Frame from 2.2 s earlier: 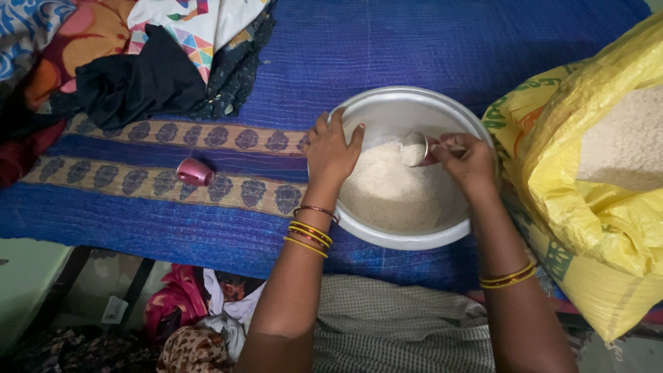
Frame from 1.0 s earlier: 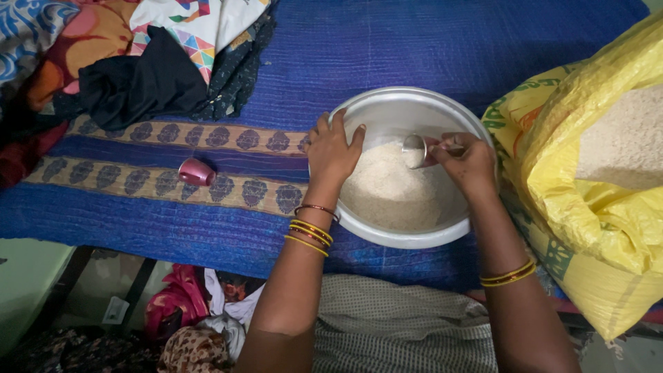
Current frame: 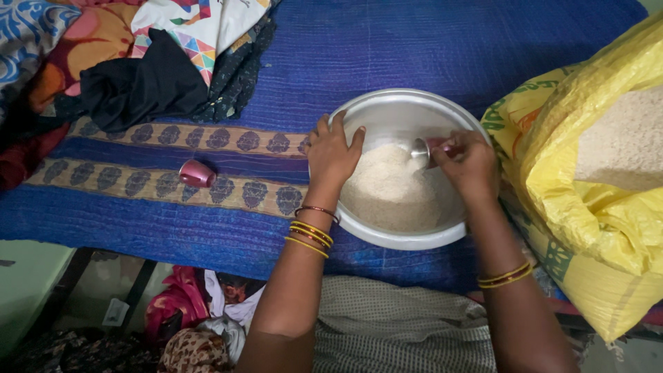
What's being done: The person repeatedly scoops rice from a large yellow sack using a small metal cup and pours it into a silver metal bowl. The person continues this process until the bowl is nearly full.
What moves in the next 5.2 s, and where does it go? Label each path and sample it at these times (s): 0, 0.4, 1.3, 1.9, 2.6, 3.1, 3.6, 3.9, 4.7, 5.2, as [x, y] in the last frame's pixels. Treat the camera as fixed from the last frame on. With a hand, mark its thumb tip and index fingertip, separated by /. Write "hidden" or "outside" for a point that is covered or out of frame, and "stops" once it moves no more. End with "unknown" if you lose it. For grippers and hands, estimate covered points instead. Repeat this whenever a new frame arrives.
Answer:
small pink metal cup: [429, 152] [431, 153] [539, 147] outside outside outside outside [643, 121] outside outside
left hand: [362, 131]/[338, 112] [361, 131]/[338, 111] [391, 102]/[394, 84] [650, 136]/[593, 130] [601, 110]/[564, 98] [598, 102]/[559, 94] outside/[612, 80] outside [439, 150]/[459, 135] [335, 119]/[342, 108]
right hand: [434, 153]/[450, 136] [432, 156]/[443, 142] [599, 151]/[591, 155] [656, 120]/outside outside outside [659, 118]/[653, 119] outside outside outside

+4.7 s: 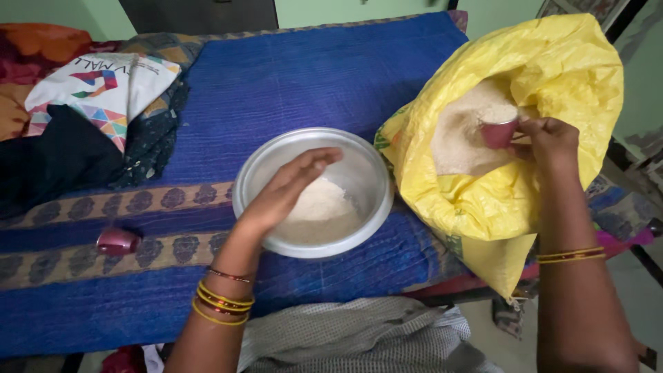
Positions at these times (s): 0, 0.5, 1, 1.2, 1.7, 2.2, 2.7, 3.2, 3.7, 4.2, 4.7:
small pink metal cup: [498, 126] [458, 94] [308, 162] [323, 170] [326, 168] [323, 177] [326, 168] stops
left hand: [321, 164]/[340, 152] [244, 155]/[252, 146] [251, 165]/[249, 157] [262, 165]/[255, 154] [268, 156]/[250, 142] [268, 158]/[253, 145] stops
right hand: [524, 117]/[521, 128] [495, 86]/[489, 95] [327, 157]/[323, 163] [339, 163]/[338, 168] [343, 163]/[342, 169] [337, 171]/[337, 173] [342, 163]/[341, 168] [342, 164]/[341, 166] [339, 165]/[340, 166] [337, 168]/[340, 168] [338, 170]/[341, 170]

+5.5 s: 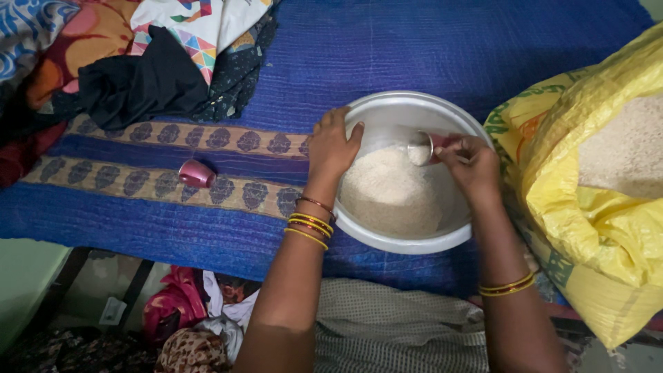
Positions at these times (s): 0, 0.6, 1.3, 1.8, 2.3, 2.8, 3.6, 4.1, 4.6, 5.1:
small pink metal cup: [426, 148] [423, 155] [417, 166] [415, 155] [528, 155] [641, 117] [613, 150] [655, 142] [648, 102] outside
silver metal bowl: [409, 172] [410, 174] [411, 173] [410, 171] [394, 169] stops
left hand: [360, 125]/[346, 108] [360, 128]/[346, 110] [360, 127]/[345, 109] [356, 123]/[343, 106] [315, 88]/[305, 74] [642, 168]/[646, 142] [601, 122]/[581, 134] outside/[598, 91] outside [358, 162]/[368, 140]
right hand: [438, 153]/[443, 151] [434, 158]/[440, 151] [424, 168]/[432, 153] [430, 149]/[434, 148] [586, 163]/[576, 164] [662, 106]/outside [620, 135]/[629, 135] [659, 119]/[646, 125] outside outside

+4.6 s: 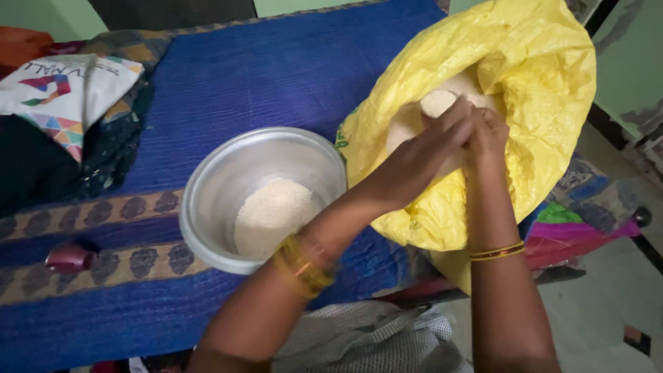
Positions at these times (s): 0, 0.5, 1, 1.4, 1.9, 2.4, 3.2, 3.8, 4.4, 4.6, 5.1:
small pink metal cup: [439, 108] [447, 98] [280, 145] [274, 180] [280, 176] [280, 176] [277, 190] [280, 190] [289, 195] [290, 197] [292, 201]
silver metal bowl: [264, 200] [264, 200] [271, 202] [278, 204] [285, 205] [284, 202] [282, 205] [292, 230] stops
left hand: [458, 155]/[477, 116] [194, 205]/[212, 182] [178, 194]/[185, 180] [214, 183]/[198, 166] [216, 179]/[193, 164] [213, 179]/[194, 168] [206, 175]/[198, 161] [216, 193]/[208, 189] [219, 188]/[208, 188] stops
right hand: [470, 104]/[463, 113] [480, 92]/[473, 102] [310, 138]/[305, 145] [290, 171]/[292, 179] [296, 168]/[298, 175] [295, 171]/[297, 174] [288, 184]/[297, 179] [300, 180]/[301, 182] [308, 186]/[308, 188] [308, 188]/[310, 191] [306, 194]/[308, 195]

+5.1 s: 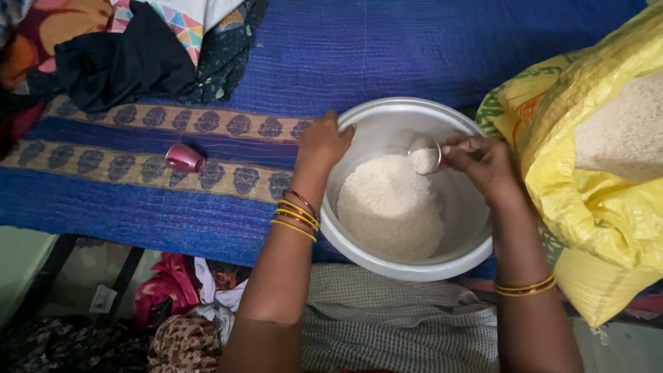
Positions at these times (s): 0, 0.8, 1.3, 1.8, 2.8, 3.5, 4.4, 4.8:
small pink metal cup: [428, 156] [426, 159] [423, 161] [425, 163] [424, 168] [468, 189] outside outside
left hand: [353, 127]/[334, 122] [353, 127]/[334, 122] [353, 128]/[334, 121] [352, 128]/[334, 119] [353, 129]/[335, 118] [344, 106]/[319, 78] [627, 110]/[565, 105] [599, 97]/[551, 96]
right hand: [448, 152]/[449, 154] [448, 152]/[445, 154] [447, 154]/[444, 154] [444, 156]/[444, 156] [433, 167]/[437, 160] [516, 185]/[502, 183] [653, 94]/outside [657, 101]/outside

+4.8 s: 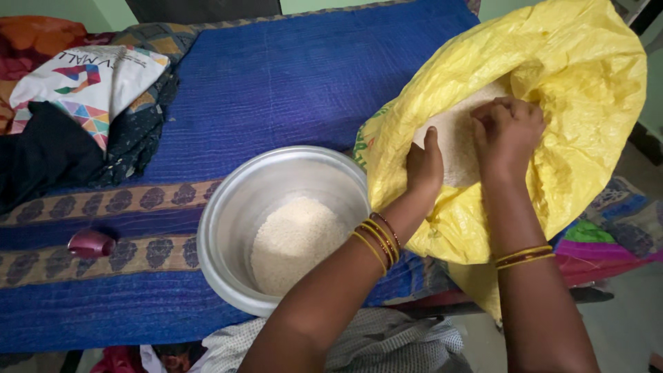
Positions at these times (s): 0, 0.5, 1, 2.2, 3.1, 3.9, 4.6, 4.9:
small pink metal cup: [485, 116] [464, 142] [463, 153] [482, 130] [290, 182] [310, 199] stops
silver metal bowl: [290, 230] [290, 230] [290, 230] [290, 230] [289, 235] [306, 233] stops
left hand: [435, 130]/[410, 132] [428, 128]/[412, 130] [456, 125]/[419, 118] [291, 173]/[323, 151] [205, 195]/[211, 180] [238, 185]/[226, 181] stops
right hand: [476, 127]/[480, 120] [456, 140]/[462, 133] [457, 137]/[461, 134] [514, 125]/[504, 132] [320, 171]/[312, 181] [334, 190]/[331, 194] stops

